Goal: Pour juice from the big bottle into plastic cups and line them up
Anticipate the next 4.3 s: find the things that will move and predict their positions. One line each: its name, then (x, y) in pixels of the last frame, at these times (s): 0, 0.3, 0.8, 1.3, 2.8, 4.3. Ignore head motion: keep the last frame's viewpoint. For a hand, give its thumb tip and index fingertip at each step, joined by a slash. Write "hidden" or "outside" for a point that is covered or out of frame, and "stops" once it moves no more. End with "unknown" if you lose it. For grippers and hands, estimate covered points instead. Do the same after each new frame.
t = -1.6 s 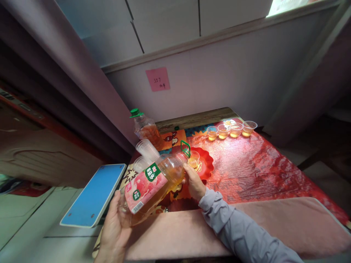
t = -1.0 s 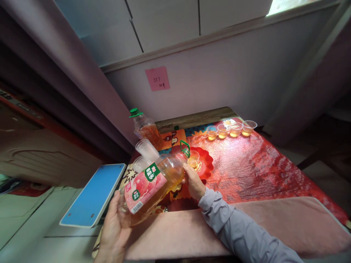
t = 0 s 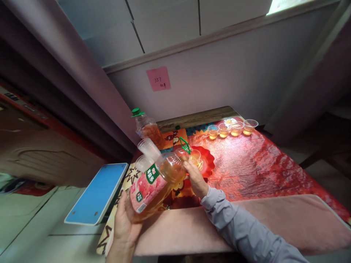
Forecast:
large juice bottle with pink label and green handle: (156, 183) (154, 187) (143, 196) (141, 198) (142, 193) (144, 191)
clear plastic cup: (195, 159) (195, 159) (195, 159) (195, 159) (188, 163) (201, 134)
left hand: (131, 192)/(134, 182) (133, 195)/(138, 185) (136, 206)/(125, 180) (150, 206)/(121, 179) (152, 201)/(121, 179) (150, 199)/(122, 178)
right hand: (182, 161)/(178, 158) (174, 169)/(170, 165) (152, 190)/(154, 175) (200, 166)/(204, 157) (188, 166)/(188, 153) (200, 135)/(202, 125)

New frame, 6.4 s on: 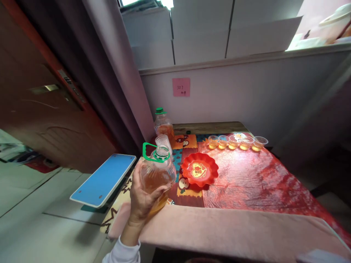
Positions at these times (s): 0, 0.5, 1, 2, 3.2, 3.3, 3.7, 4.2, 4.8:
large juice bottle with pink label and green handle: (157, 180) (161, 178) (166, 175) (146, 188) (150, 183) (151, 183) (153, 182) (156, 181) (168, 174)
clear plastic cup: hidden hidden hidden (163, 146) (199, 166) (200, 166) (199, 167) (200, 165) (203, 164)
left hand: (166, 184)/(142, 161) (171, 185)/(146, 160) (177, 184)/(152, 159) (152, 191)/(126, 172) (159, 187)/(133, 167) (160, 186)/(133, 166) (163, 185)/(136, 164) (166, 184)/(138, 164) (179, 186)/(152, 160)

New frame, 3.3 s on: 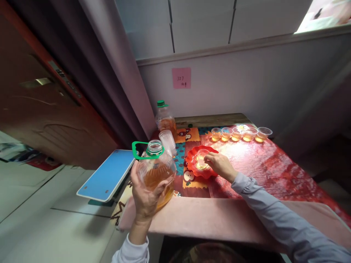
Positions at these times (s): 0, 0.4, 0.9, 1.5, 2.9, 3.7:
large juice bottle with pink label and green handle: (157, 177) (159, 176) (161, 175) (174, 168) (176, 175) (165, 177)
left hand: (166, 180)/(137, 161) (169, 179)/(139, 159) (172, 177)/(142, 158) (185, 179)/(156, 155) (155, 179)/(155, 177) (137, 184)/(144, 175)
right hand: (206, 161)/(205, 163) (207, 162)/(203, 151) (202, 162)/(207, 146) (187, 175)/(183, 152) (203, 166)/(191, 155) (196, 159)/(186, 149)

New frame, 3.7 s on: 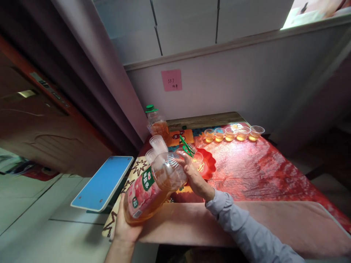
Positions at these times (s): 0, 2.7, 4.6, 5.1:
left hand: (128, 193)/(136, 183) (128, 183)/(136, 177) stops
right hand: (183, 166)/(176, 155) (188, 159)/(180, 158) unknown

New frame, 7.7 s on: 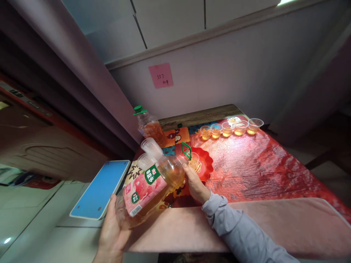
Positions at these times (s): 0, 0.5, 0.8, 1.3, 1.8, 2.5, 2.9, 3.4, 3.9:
large juice bottle with pink label and green handle: (151, 188) (151, 188) (151, 188) (151, 188) (151, 188) (151, 189) (152, 188) (152, 186) (141, 200)
left hand: (118, 195)/(132, 187) (118, 195)/(132, 188) (118, 194)/(132, 187) (119, 194)/(131, 189) (119, 194)/(131, 189) (118, 194)/(132, 188) (120, 194)/(131, 185) (133, 194)/(142, 184) (121, 200)/(125, 185)
right hand: (182, 163)/(174, 164) (182, 163)/(174, 165) (182, 163)/(174, 164) (182, 163)/(175, 162) (182, 163)/(174, 162) (182, 163)/(174, 163) (182, 163)/(177, 159) (165, 171)/(168, 163) (149, 185)/(156, 175)

